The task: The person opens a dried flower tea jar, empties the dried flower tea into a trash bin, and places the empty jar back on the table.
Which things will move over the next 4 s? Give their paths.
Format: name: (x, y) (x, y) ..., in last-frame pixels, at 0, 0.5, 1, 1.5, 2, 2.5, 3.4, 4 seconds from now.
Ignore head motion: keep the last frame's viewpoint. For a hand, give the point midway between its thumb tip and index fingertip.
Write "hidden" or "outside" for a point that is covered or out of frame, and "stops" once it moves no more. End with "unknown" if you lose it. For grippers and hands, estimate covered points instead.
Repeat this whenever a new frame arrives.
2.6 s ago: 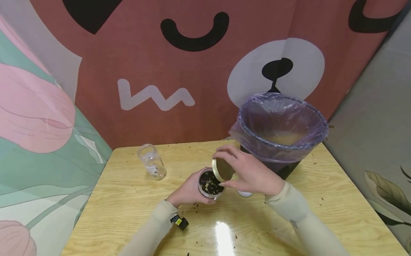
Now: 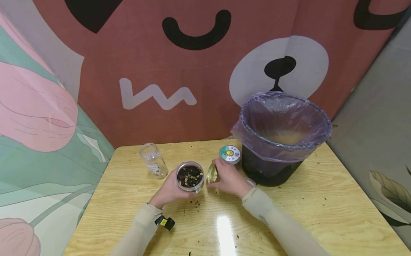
clear plastic tea jar: (190, 178) (191, 178) (191, 178) (191, 178) (191, 171) (199, 154) (219, 132) (232, 124)
left hand: (199, 180) (199, 180) (199, 180) (199, 180) (199, 172) (204, 155) (225, 133) (237, 124)
right hand: (211, 176) (211, 179) (209, 181) (207, 181) (212, 167) (261, 137) (283, 149) (283, 150)

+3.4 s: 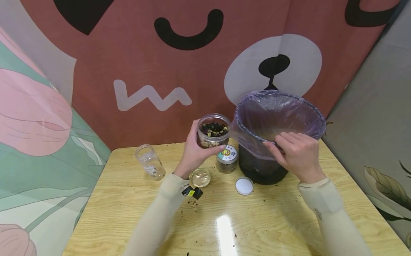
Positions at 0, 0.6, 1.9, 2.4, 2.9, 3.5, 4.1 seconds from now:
clear plastic tea jar: (214, 132) (227, 124) (248, 114) (255, 116) (256, 116) (257, 115) (259, 115)
left hand: (220, 132) (232, 123) (250, 111) (258, 114) (258, 116) (260, 116) (261, 114)

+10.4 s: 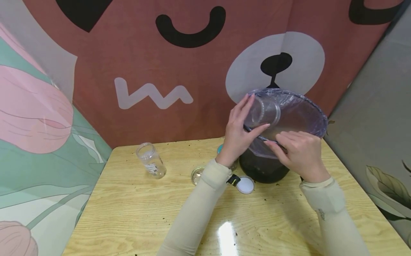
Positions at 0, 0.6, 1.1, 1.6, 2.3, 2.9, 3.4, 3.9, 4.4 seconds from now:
clear plastic tea jar: (263, 112) (262, 111) (263, 110) (264, 109) (248, 103) (221, 114) (196, 129) (181, 144) (179, 156)
left hand: (263, 111) (264, 110) (264, 109) (264, 108) (246, 106) (225, 115) (197, 128) (183, 143) (180, 153)
right hand: (280, 147) (280, 147) (280, 147) (278, 144) (275, 122) (236, 132) (203, 145) (186, 155) (182, 164)

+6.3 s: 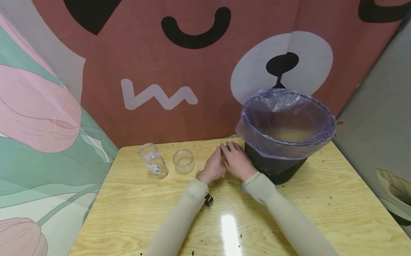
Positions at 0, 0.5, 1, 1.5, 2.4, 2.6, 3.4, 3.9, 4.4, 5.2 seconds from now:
clear plastic tea jar: (226, 158) (223, 158) (218, 158) (214, 163) (216, 167) (217, 169) stops
lid with teal and white label: (228, 149) (225, 151) (221, 151) (217, 157) (218, 161) (220, 164) stops
left hand: (227, 154) (226, 154) (225, 157) (226, 160) (228, 166) stops
right hand: (224, 152) (219, 149) (214, 152) (207, 158) (211, 162) (211, 165) (215, 163) (215, 163) (217, 164) (217, 166)

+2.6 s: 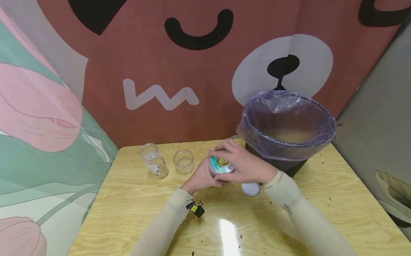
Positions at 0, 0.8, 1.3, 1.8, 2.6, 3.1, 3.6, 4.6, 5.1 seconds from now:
lid with teal and white label: (222, 164) (222, 163) (222, 163) (224, 163) (224, 165) (225, 165) (226, 167) (227, 167) (230, 165)
right hand: (213, 165) (216, 163) (216, 163) (218, 164) (218, 166) (219, 166) (220, 169) (221, 170) (223, 168)

